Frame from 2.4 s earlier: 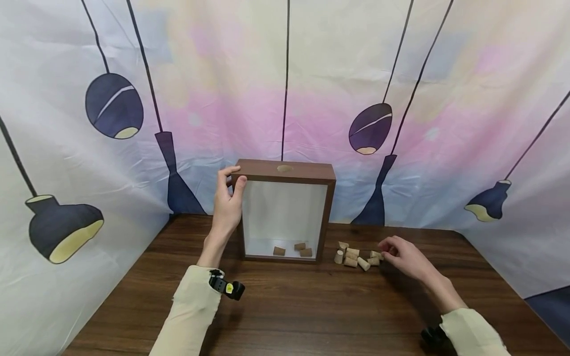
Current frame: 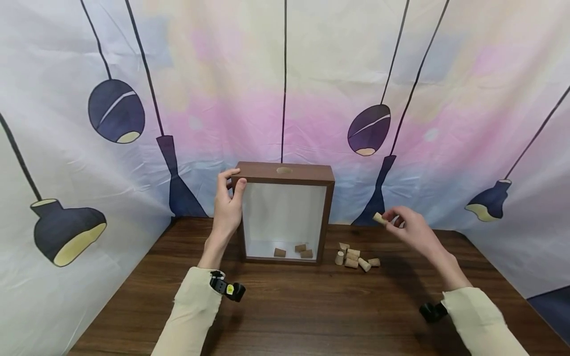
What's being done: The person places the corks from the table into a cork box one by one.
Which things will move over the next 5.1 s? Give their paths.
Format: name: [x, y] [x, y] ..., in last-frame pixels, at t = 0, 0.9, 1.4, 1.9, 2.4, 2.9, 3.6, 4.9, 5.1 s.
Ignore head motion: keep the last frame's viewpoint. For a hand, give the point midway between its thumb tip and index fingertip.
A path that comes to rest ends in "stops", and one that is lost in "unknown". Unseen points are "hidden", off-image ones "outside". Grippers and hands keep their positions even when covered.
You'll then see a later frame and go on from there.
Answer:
tan cork: [380, 219] [367, 185] [349, 174] [325, 167] [300, 168] [287, 170] [296, 242] stops
right hand: [378, 223] [365, 188] [348, 177] [323, 169] [299, 169] [283, 169] [280, 169] [339, 189] [344, 197]

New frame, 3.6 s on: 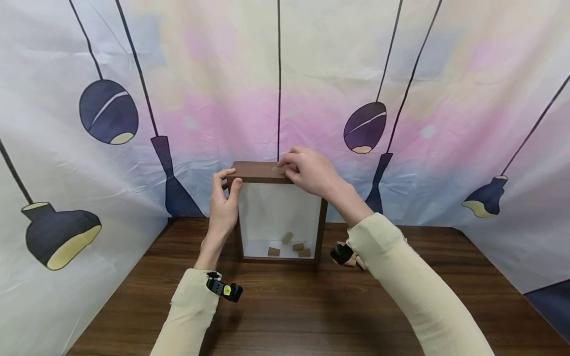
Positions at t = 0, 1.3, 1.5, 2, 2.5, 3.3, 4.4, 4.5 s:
tan cork: [372, 261] [372, 261] [372, 261] [372, 261] [372, 261] [372, 259] [372, 240] [374, 236]
right hand: [276, 168] [336, 188] [341, 195] [350, 217] [362, 242] [369, 260] [372, 242] [375, 235]

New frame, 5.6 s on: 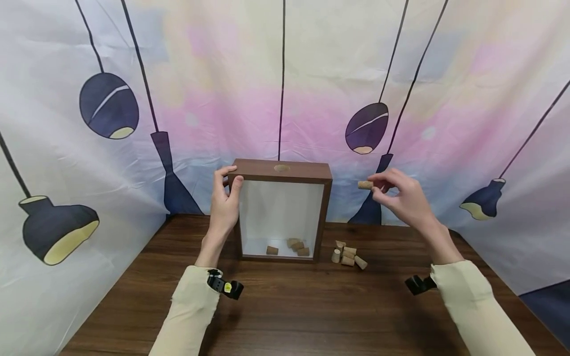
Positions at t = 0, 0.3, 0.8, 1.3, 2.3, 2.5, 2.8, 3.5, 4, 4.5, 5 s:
tan cork: [365, 185] [356, 173] [333, 160] [304, 160] [288, 247] stops
right hand: [366, 186] [355, 174] [332, 159] [301, 158] [280, 161] [290, 162] [313, 164] [349, 189] [356, 213] [357, 234] [351, 255]

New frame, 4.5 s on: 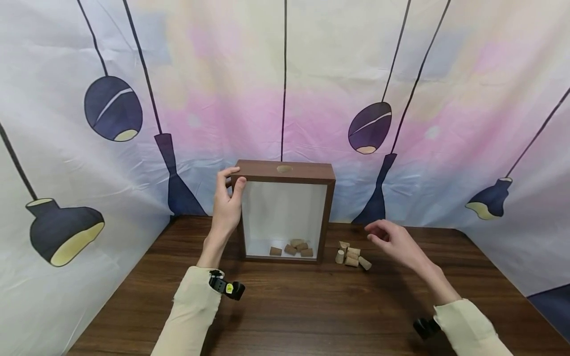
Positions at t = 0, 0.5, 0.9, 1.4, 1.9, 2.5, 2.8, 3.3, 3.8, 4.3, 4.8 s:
tan cork: [364, 263] [364, 263] [364, 263] [365, 260] [369, 252] [372, 233] [374, 220] [373, 199] [364, 181] [346, 165] [324, 160]
right hand: [360, 234] [355, 256] [355, 262] [357, 262] [363, 253] [368, 235] [370, 221] [370, 200] [360, 183] [342, 168] [319, 162]

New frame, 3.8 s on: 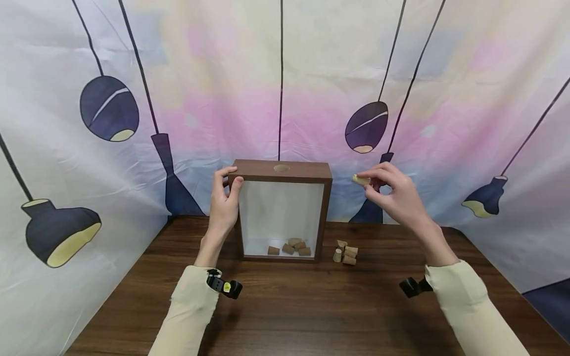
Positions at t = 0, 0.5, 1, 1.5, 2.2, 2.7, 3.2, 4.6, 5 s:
tan cork: [361, 180] [343, 165] [321, 159] [296, 162] [278, 247] stops
right hand: [357, 182] [338, 167] [315, 162] [289, 163] [278, 160] [304, 165] [331, 177] [336, 242] [334, 251]

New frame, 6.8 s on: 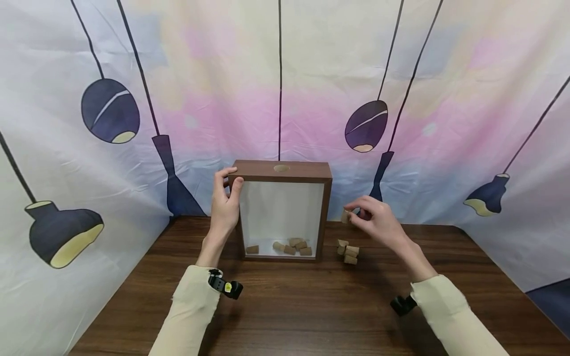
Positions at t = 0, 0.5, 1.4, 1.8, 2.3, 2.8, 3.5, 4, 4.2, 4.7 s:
tan cork: [346, 216] [351, 194] [329, 162] [312, 159] [293, 158] [280, 167] [278, 243] stops
right hand: [342, 213] [347, 190] [324, 156] [306, 153] [287, 153] [275, 161] [295, 173] [324, 184] [332, 192] [338, 213]

